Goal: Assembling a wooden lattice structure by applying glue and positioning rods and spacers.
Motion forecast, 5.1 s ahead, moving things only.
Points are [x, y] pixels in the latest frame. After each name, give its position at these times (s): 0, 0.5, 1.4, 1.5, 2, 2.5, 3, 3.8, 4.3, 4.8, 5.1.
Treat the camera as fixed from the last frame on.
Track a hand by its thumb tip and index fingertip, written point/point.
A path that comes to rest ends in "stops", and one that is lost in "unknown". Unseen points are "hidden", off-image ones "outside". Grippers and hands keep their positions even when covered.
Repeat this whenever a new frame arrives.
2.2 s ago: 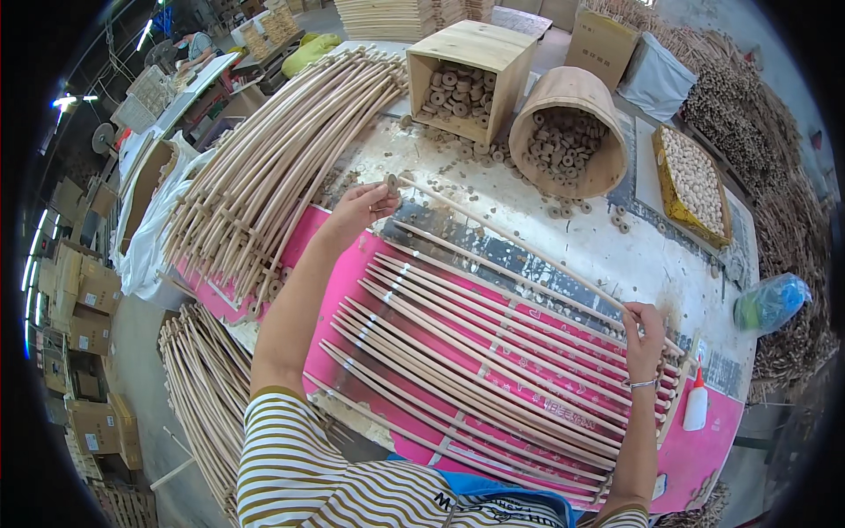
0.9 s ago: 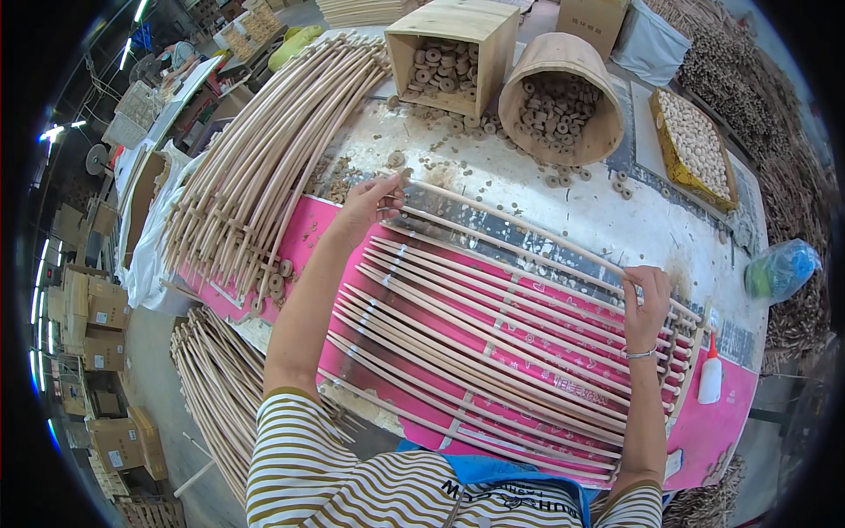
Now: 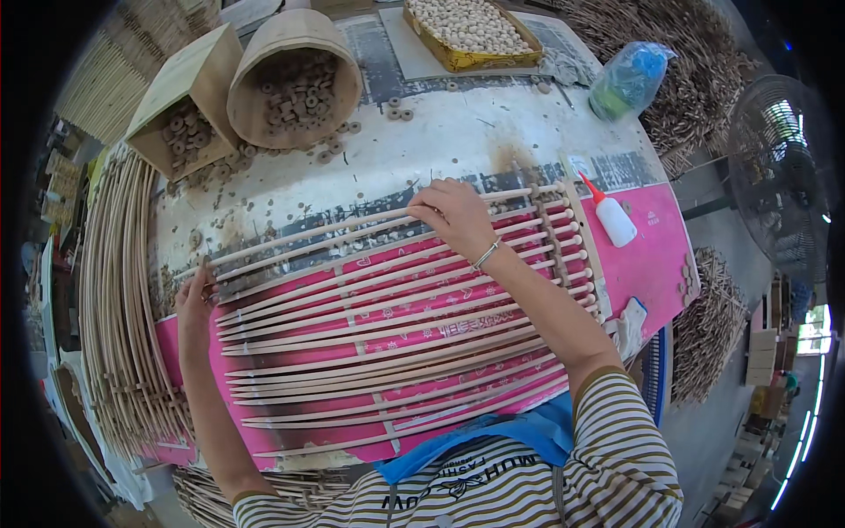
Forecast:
long wooden rod: [363, 220] [367, 230] [357, 232] [357, 230] [360, 231] [359, 233] [361, 231] [363, 180] stops
wooden ring spacer: [206, 263] [219, 276] [230, 275] [236, 270] [252, 266] [253, 268] [254, 267] [256, 211] [248, 215] stops
wooden ring spacer: [195, 239] [195, 239] [195, 239] [195, 239] [195, 239] [195, 239] [195, 239] [184, 241] [189, 285] [194, 284] [196, 284]
left hand: [198, 270]/[209, 270] [202, 291]/[191, 267] [219, 295]/[208, 259] [227, 290]/[216, 255] [239, 287]/[232, 260] [241, 290]/[236, 267] [237, 287]/[231, 263] [176, 239]/[166, 238] [176, 283]/[188, 278] [183, 282]/[190, 272] [187, 280]/[185, 270]
right hand: [412, 213]/[417, 210] [421, 219]/[425, 216] [436, 213]/[438, 210] [443, 211]/[445, 208] [442, 212]/[444, 209] [440, 219]/[444, 212] [441, 214]/[443, 207] [441, 170]/[443, 162] [430, 215]/[428, 207] [426, 215]/[422, 207] [418, 218]/[414, 209]

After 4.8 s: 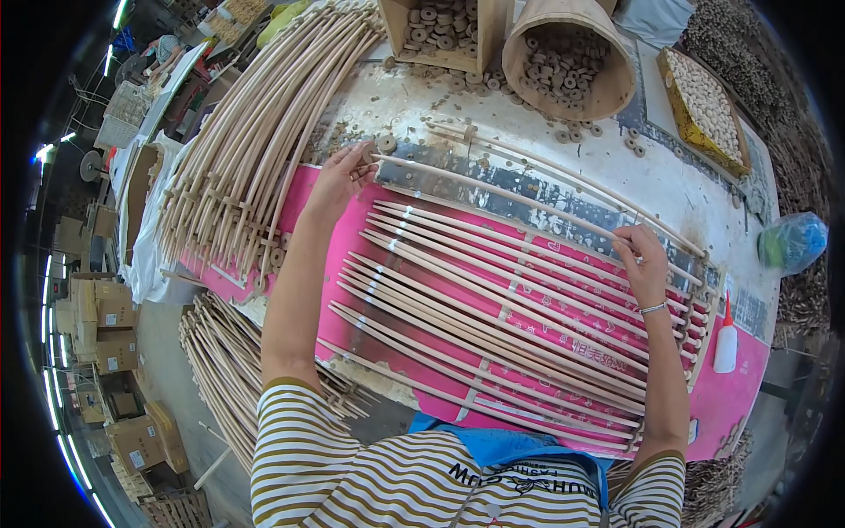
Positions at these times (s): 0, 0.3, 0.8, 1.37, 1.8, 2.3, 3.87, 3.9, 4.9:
long wooden rod: [541, 206] [542, 203] [540, 203] [541, 201] [542, 204] [549, 208] [542, 193] [543, 192] [550, 186]
long wooden rod: [524, 248] [524, 248] [524, 248] [524, 248] [524, 248] [524, 248] [524, 248] [524, 248] [530, 206]
wooden ring spacer: [368, 154] [369, 156] [364, 155] [390, 157] [394, 158] [398, 158] [438, 161] [439, 160] [445, 147]
wooden ring spacer: [385, 144] [385, 144] [385, 144] [385, 144] [385, 144] [385, 144] [385, 144] [385, 144] [370, 155]
left hand: [359, 146]/[371, 142] [366, 146]/[365, 137] [357, 143]/[354, 136] [387, 147]/[365, 134] [392, 154]/[361, 129] [410, 155]/[388, 128] [382, 142]/[379, 120] [382, 145]/[381, 122] [362, 152]/[374, 148]

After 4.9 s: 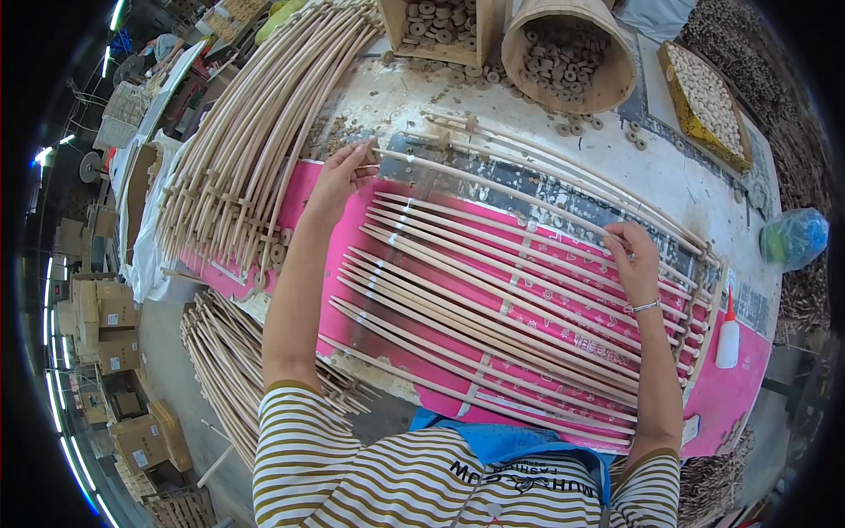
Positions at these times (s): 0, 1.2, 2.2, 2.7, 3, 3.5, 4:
long wooden rod: [531, 199] [553, 203] [542, 198] stops
wooden ring spacer: [370, 149] [404, 157] [430, 163] [436, 157] stops
left hand: [361, 146]/[373, 142] [415, 152]/[396, 124] [431, 171]/[437, 148] [442, 38]/[437, 6] [444, 32]/[437, 5] [452, 44]/[446, 23] [420, 68]/[416, 50]
right hand: [610, 239]/[611, 232] [604, 226]/[607, 226] [609, 230]/[614, 223] [640, 245]/[644, 232] [635, 261]/[637, 247] [631, 262]/[631, 250] [639, 267]/[638, 255]

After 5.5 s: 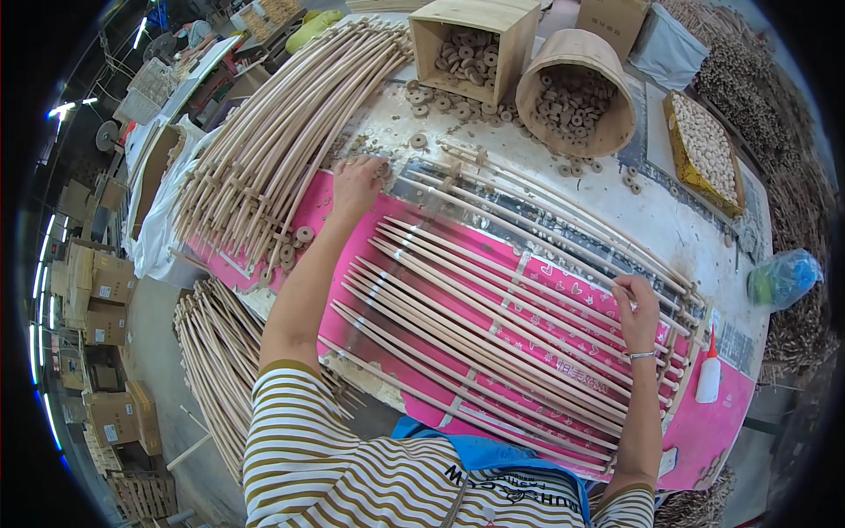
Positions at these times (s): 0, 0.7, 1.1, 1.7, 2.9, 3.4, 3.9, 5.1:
long wooden rod: [516, 277] [516, 277] [516, 277] [516, 277] [516, 277] [516, 277] [516, 277] [515, 251]
wooden ring spacer: [384, 172] [373, 164] [393, 172] [404, 186] [431, 204] [435, 202] stops
left hand: [380, 180]/[385, 159] [369, 164]/[377, 154] [387, 171]/[388, 161] [398, 177]/[405, 184] [425, 212]/[434, 188] [431, 208]/[438, 193] [433, 205]/[438, 185] [365, 186]/[376, 178]
right hand: [617, 289]/[620, 284] [609, 280]/[611, 274] [610, 281]/[613, 274] [605, 280]/[608, 275] [598, 285]/[604, 279] [601, 280]/[605, 279] [605, 281]/[609, 277] [602, 303]/[603, 297]

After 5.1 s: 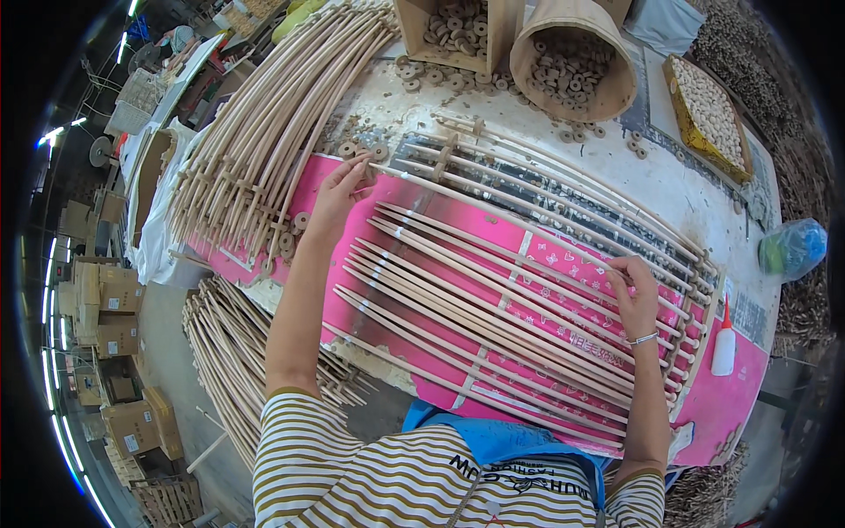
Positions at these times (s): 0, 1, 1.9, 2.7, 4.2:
long wooden rod: [519, 260] [519, 260] [519, 260] [520, 258] [520, 241]
wooden ring spacer: [366, 161] [396, 184] [426, 189] stops
left hand: [360, 165]/[371, 157] [392, 179]/[371, 148] [418, 201]/[425, 173] [357, 160]/[363, 148] [394, 195]/[388, 187]
right hand: [613, 272]/[614, 266] [599, 264]/[603, 260] [604, 263]/[607, 261] [599, 291]/[603, 283] [592, 282]/[597, 274]

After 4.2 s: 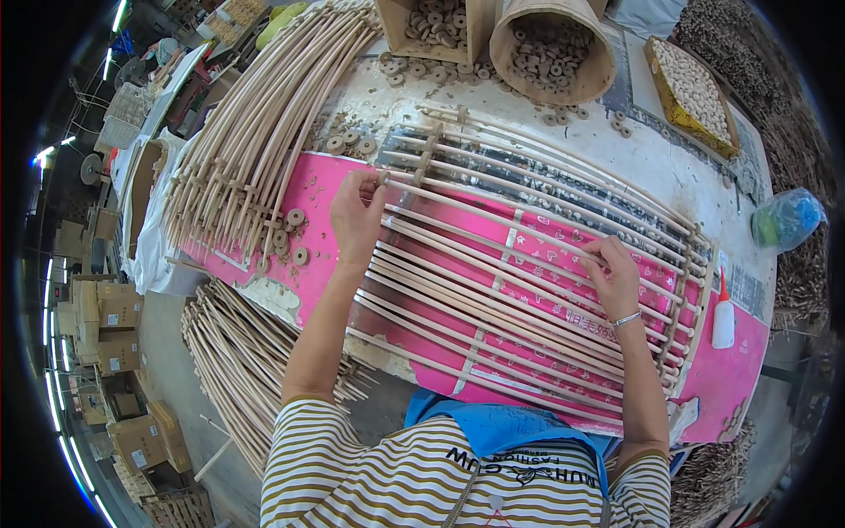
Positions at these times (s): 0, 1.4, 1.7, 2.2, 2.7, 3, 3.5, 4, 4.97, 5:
long wooden rod: [506, 252] [506, 252] [504, 252] [504, 238] [503, 234] [501, 234] [502, 237] [505, 244] stops
wooden ring spacer: [382, 178] [409, 196] stops
wooden ring spacer: hidden hidden hidden [330, 165] [344, 178] [362, 185] [371, 194] [394, 207] stops
left hand: [382, 187]/[376, 179] [370, 170]/[364, 153] [362, 155]/[367, 134] [341, 166]/[336, 162] [336, 174]/[349, 176] [357, 180]/[365, 188] [369, 189]/[375, 198] [367, 207]/[354, 192] [386, 221]/[390, 199] [387, 221]/[391, 199]
right hand: [584, 259]/[588, 252] [591, 270]/[597, 265] [579, 290]/[585, 279] [586, 279]/[589, 273] [583, 272]/[586, 265] [577, 267]/[581, 260] [578, 265]/[582, 262] [580, 271]/[585, 268] stops

